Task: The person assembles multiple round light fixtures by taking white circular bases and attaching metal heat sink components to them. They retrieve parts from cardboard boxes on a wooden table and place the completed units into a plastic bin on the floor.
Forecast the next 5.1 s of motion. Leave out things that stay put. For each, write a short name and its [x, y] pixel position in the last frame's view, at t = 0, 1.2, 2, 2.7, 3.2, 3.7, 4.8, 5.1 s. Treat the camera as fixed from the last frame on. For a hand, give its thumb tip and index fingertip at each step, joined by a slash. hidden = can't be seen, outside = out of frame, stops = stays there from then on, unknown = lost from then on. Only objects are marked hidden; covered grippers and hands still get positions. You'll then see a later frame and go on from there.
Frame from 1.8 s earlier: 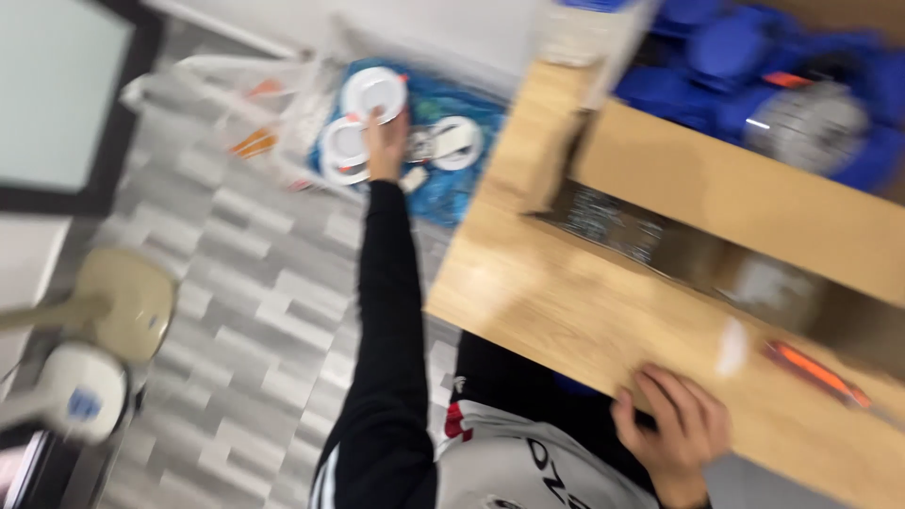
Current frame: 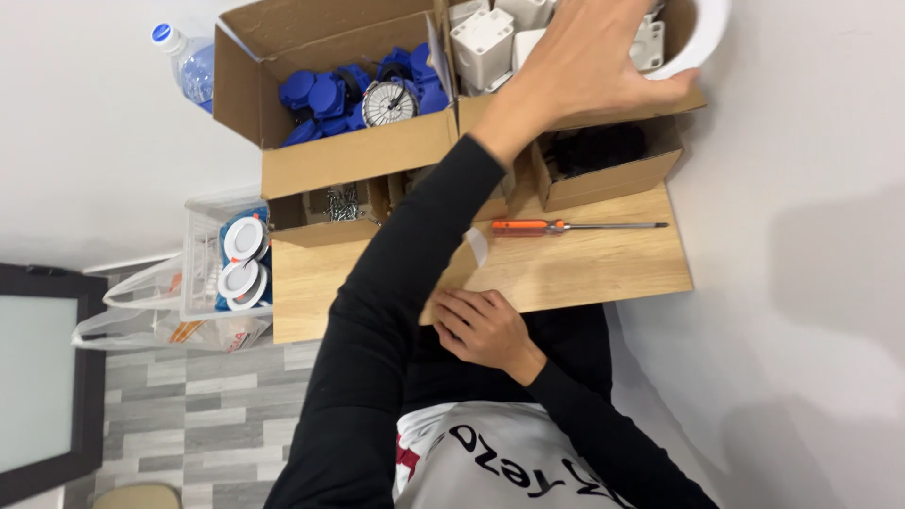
white circular base ring: [699, 35] [442, 286] [456, 281] [461, 280] [452, 289] [458, 278] [468, 279] [470, 279]
white diffuser disc: [408, 195] [408, 195] [420, 194] [497, 212] [465, 271] [459, 276] [468, 280] [469, 280]
left hand: [688, 76]/[672, 3] [455, 332]/[405, 304] [470, 326]/[421, 304] [473, 334]/[433, 288] [481, 305]/[451, 257] [476, 303]/[453, 254] [476, 308]/[473, 274] [476, 307]/[476, 281]
right hand: [437, 318]/[435, 309] [394, 209]/[414, 213] [382, 200]/[413, 187] [509, 209]/[519, 187] [475, 272]/[484, 242] [492, 269]/[496, 242] [525, 242]/[524, 233] [525, 242]/[524, 233]

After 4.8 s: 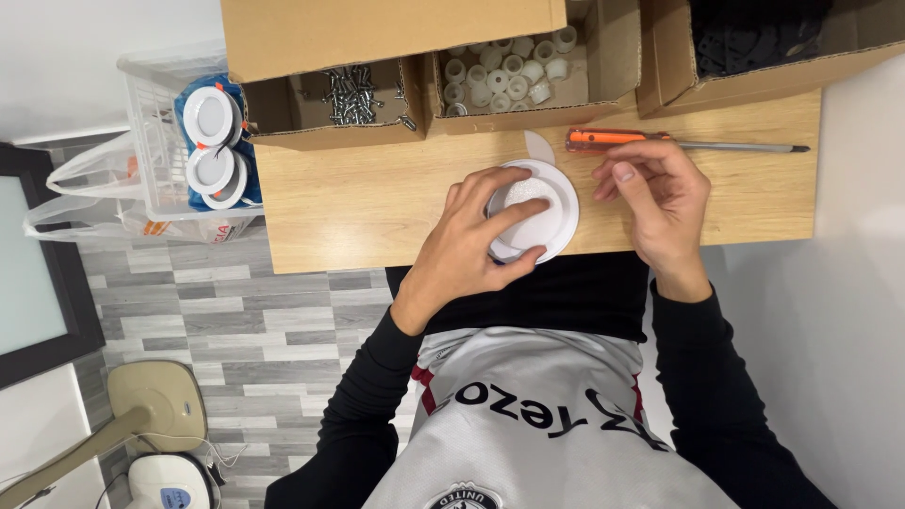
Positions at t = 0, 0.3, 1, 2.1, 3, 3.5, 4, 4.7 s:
white circular base ring: [533, 211] [533, 210] [532, 210] [531, 208] [528, 237] stops
round metal heat sink with wire and orange clips: hidden hidden hidden hidden outside outside [520, 103] [538, 211]
left hand: [541, 249]/[545, 207] [540, 247]/[544, 215] [546, 244]/[542, 214] [555, 253]/[532, 224] outside outside [472, 136]/[472, 65] [513, 224]/[509, 162]
right hand: [617, 164]/[613, 149] [617, 164]/[613, 149] [608, 170]/[604, 154] [591, 179]/[589, 163] [596, 180]/[593, 170] [596, 182]/[591, 171] [617, 183]/[606, 168] [565, 211]/[575, 167]

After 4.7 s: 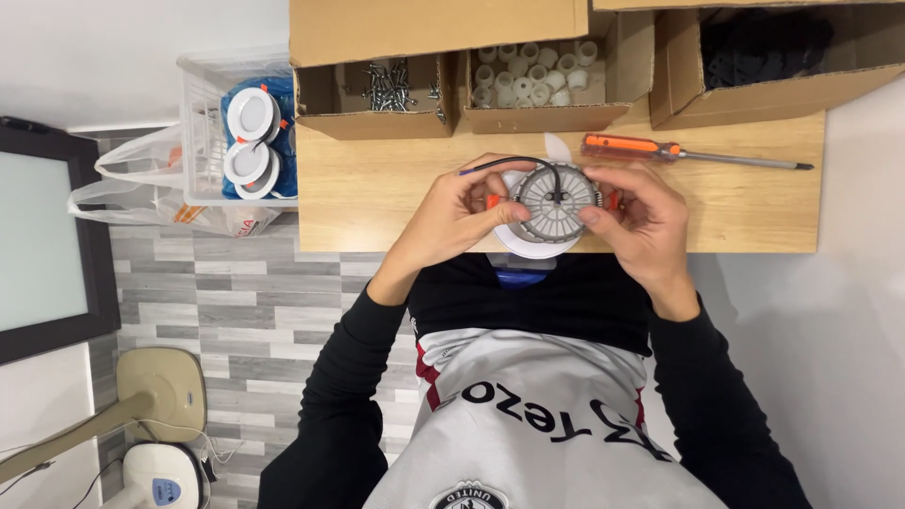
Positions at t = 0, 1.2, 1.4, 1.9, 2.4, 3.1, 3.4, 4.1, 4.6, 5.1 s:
white circular base ring: [537, 226] [539, 208] [539, 208] [542, 209] [555, 209] [560, 208] [566, 210] [603, 292] [581, 309] [574, 292]
round metal heat sink with wire and orange clips: [554, 202] [539, 207] [539, 207] [543, 209] [556, 209] [562, 212] [566, 211] [570, 287] [557, 303] [549, 294]
left hand: [530, 213]/[531, 157] [525, 218]/[527, 177] [524, 218]/[527, 179] [527, 220]/[523, 185] [561, 254]/[568, 175] [574, 244]/[571, 174] [575, 239]/[570, 177] [593, 318]/[587, 239] [560, 328]/[565, 260] [566, 331]/[545, 244]
right hand: [580, 206]/[592, 166] [557, 208]/[563, 184] [557, 208]/[562, 184] [561, 213]/[569, 185] [559, 213]/[570, 186] [560, 213]/[573, 193] [561, 210]/[581, 183] [559, 361]/[622, 226] [572, 360]/[584, 229] [571, 349]/[577, 217]

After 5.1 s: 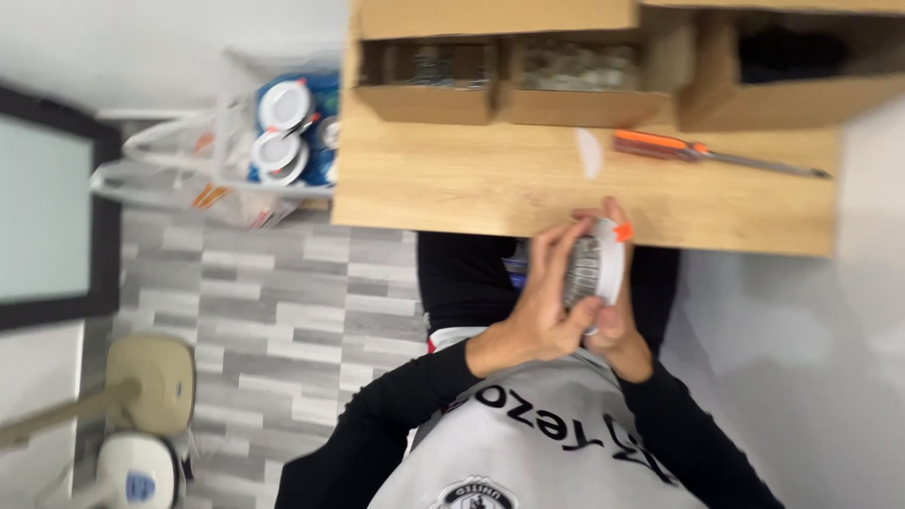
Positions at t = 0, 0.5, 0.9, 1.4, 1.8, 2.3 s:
white circular base ring: [608, 269] [526, 261] [291, 160] [267, 150] [271, 157] [261, 147]
white diffuser disc: hidden [527, 262] [291, 160] [267, 150] [271, 157] [261, 147]
round metal heat sink with wire and orange clips: [583, 271] [524, 272] [294, 168] [271, 157] [274, 163] hidden
left hand: [600, 304]/[582, 221] [507, 273]/[531, 221] [239, 173]/[261, 141] [263, 155]/[269, 151] [281, 164]/[272, 154] [261, 85]/[247, 75]
right hand: [603, 324]/[609, 205] [560, 287]/[562, 208] [577, 207]/[581, 195] [566, 204]/[575, 202] [561, 208]/[567, 206] [561, 218]/[571, 208]

